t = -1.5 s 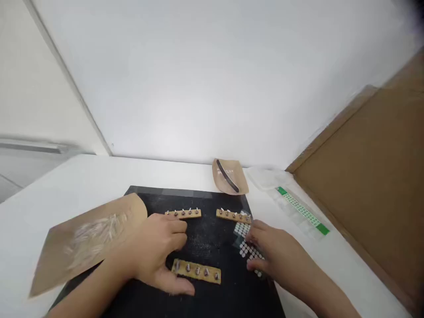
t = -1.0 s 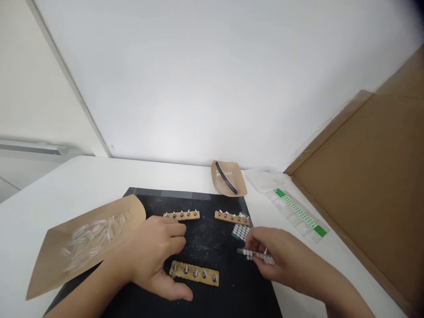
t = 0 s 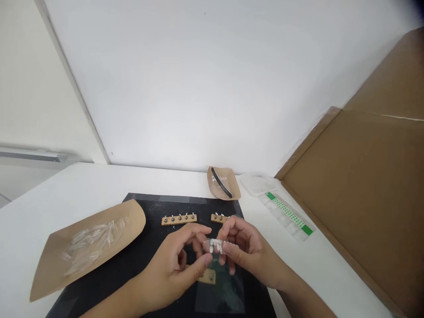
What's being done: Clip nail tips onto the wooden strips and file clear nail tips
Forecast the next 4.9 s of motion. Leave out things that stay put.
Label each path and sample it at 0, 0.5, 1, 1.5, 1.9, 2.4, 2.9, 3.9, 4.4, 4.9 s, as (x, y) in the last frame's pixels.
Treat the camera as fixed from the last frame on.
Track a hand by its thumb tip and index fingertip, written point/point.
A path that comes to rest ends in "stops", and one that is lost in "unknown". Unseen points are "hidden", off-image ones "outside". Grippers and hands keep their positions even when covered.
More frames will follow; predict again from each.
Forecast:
clear sheet of white adhesive tabs: (219, 246) (222, 249) (224, 249) (225, 250) (236, 251) (245, 253) (246, 252) stops
wooden strip with five metal pegs: (202, 275) (202, 275) (202, 275) (202, 275) (202, 275) (202, 275) (202, 275) (202, 275) (202, 275) (186, 263)
small white adhesive tab: hidden (209, 247) (210, 249) (212, 251) (210, 248) (202, 240) (206, 257) (206, 259) (201, 268) (191, 269)
left hand: (210, 256)/(211, 234) (207, 251)/(205, 240) (207, 254)/(212, 251) (210, 253)/(214, 255) (206, 247)/(210, 251) (199, 242)/(200, 243) (204, 259)/(206, 256) (206, 263)/(201, 257) (184, 274)/(192, 256) (180, 270)/(184, 270)
right hand: (223, 247)/(225, 241) (222, 236)/(221, 226) (223, 233)/(227, 234) (224, 236)/(229, 233) (234, 237)/(236, 233) (243, 235)/(240, 230) (210, 264)/(206, 254) (212, 260)/(211, 265) (207, 264)/(205, 269) (197, 267)/(197, 270)

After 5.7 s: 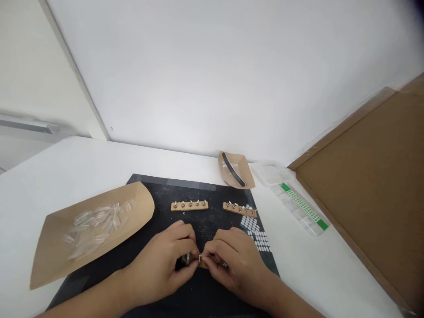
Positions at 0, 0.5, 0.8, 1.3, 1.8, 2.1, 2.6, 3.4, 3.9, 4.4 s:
wooden strip with five metal pegs: (200, 262) (199, 263) (200, 263) (200, 262) (199, 262) (200, 261) (202, 258) (209, 263) stops
right hand: (207, 254)/(207, 258) (206, 254)/(207, 259) (206, 254)/(207, 259) (208, 253)/(208, 260) (207, 255)/(208, 262) (206, 258)/(206, 263) (206, 259)/(210, 268) (264, 226)/(266, 233) (267, 252)/(263, 249) (265, 249)/(264, 254)

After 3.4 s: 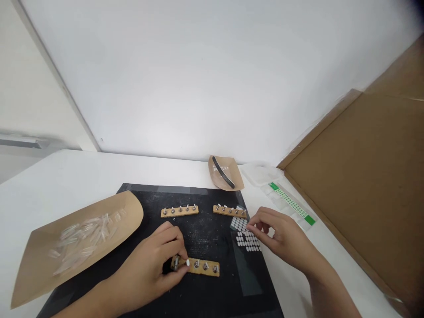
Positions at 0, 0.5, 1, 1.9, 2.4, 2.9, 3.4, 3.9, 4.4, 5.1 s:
small white adhesive tab: hidden hidden hidden hidden hidden hidden (245, 248) (224, 257) (206, 264) (205, 264)
left hand: (182, 259)/(185, 265) (183, 259)/(185, 267) (184, 261)/(188, 262) (194, 266)/(201, 260) (190, 265)/(198, 264) (190, 271)/(199, 264) (191, 278)/(197, 264) (203, 283)/(209, 266) (204, 271)/(203, 279) (200, 264)/(204, 274)
right hand: (251, 225)/(253, 232) (256, 251)/(252, 248) (254, 249)/(253, 253) (259, 252)/(248, 257) (251, 243)/(247, 247) (254, 243)/(249, 248) (254, 242)/(249, 248) (229, 251)/(224, 250) (212, 266)/(206, 266) (211, 269)/(207, 266)

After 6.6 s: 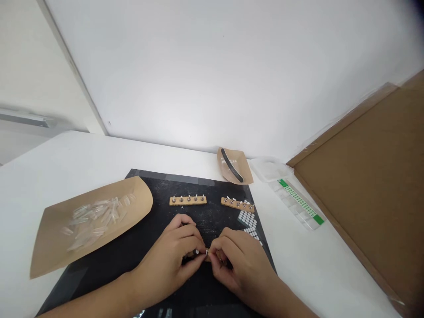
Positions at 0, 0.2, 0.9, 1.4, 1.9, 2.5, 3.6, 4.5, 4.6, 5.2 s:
right hand: (217, 250)/(217, 259) (216, 248)/(216, 258) (214, 249)/(213, 260) (211, 250)/(211, 257) (214, 252)/(213, 256) (211, 253)/(211, 257) (217, 253)/(216, 260) (263, 244)/(255, 245) (264, 245)/(254, 245) (263, 247)/(256, 249)

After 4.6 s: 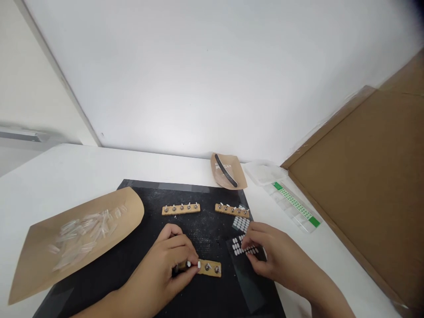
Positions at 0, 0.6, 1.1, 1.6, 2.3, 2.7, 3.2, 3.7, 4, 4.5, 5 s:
clear sheet of white adhesive tabs: (243, 247) (243, 247) (240, 248) (236, 242) (234, 238) (232, 235) stops
wooden strip with five metal pegs: (199, 267) (199, 266) (199, 267) (199, 267) (200, 271) (221, 278) (221, 278) (221, 278) (221, 278) (221, 278) (201, 267)
small white adhesive tab: hidden hidden hidden hidden (242, 250) (238, 278) (231, 280) (224, 277) (224, 276) (225, 266) (213, 263)
left hand: (194, 263)/(199, 270) (193, 262)/(198, 269) (193, 262)/(197, 269) (192, 262)/(197, 269) (202, 283)/(197, 256) (227, 290)/(241, 276) (221, 284)/(233, 289) (218, 275)/(224, 278) (219, 278)/(227, 281) (210, 265)/(216, 254) (208, 265)/(210, 267)
right hand: (258, 252)/(247, 252) (257, 255)/(250, 257) (253, 251)/(254, 261) (251, 247)/(251, 258) (254, 251)/(251, 255) (245, 277)/(245, 278) (237, 281)/(237, 285) (228, 288)/(227, 282) (229, 280)/(230, 282) (231, 265)/(232, 270) (221, 261)/(219, 267)

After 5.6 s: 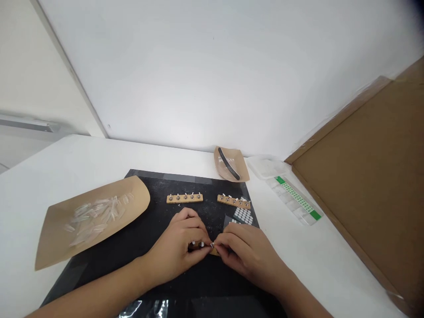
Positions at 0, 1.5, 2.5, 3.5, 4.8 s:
right hand: (219, 245)/(218, 248) (217, 245)/(217, 250) (218, 248)/(222, 255) (219, 248)/(218, 251) (232, 236)/(233, 241)

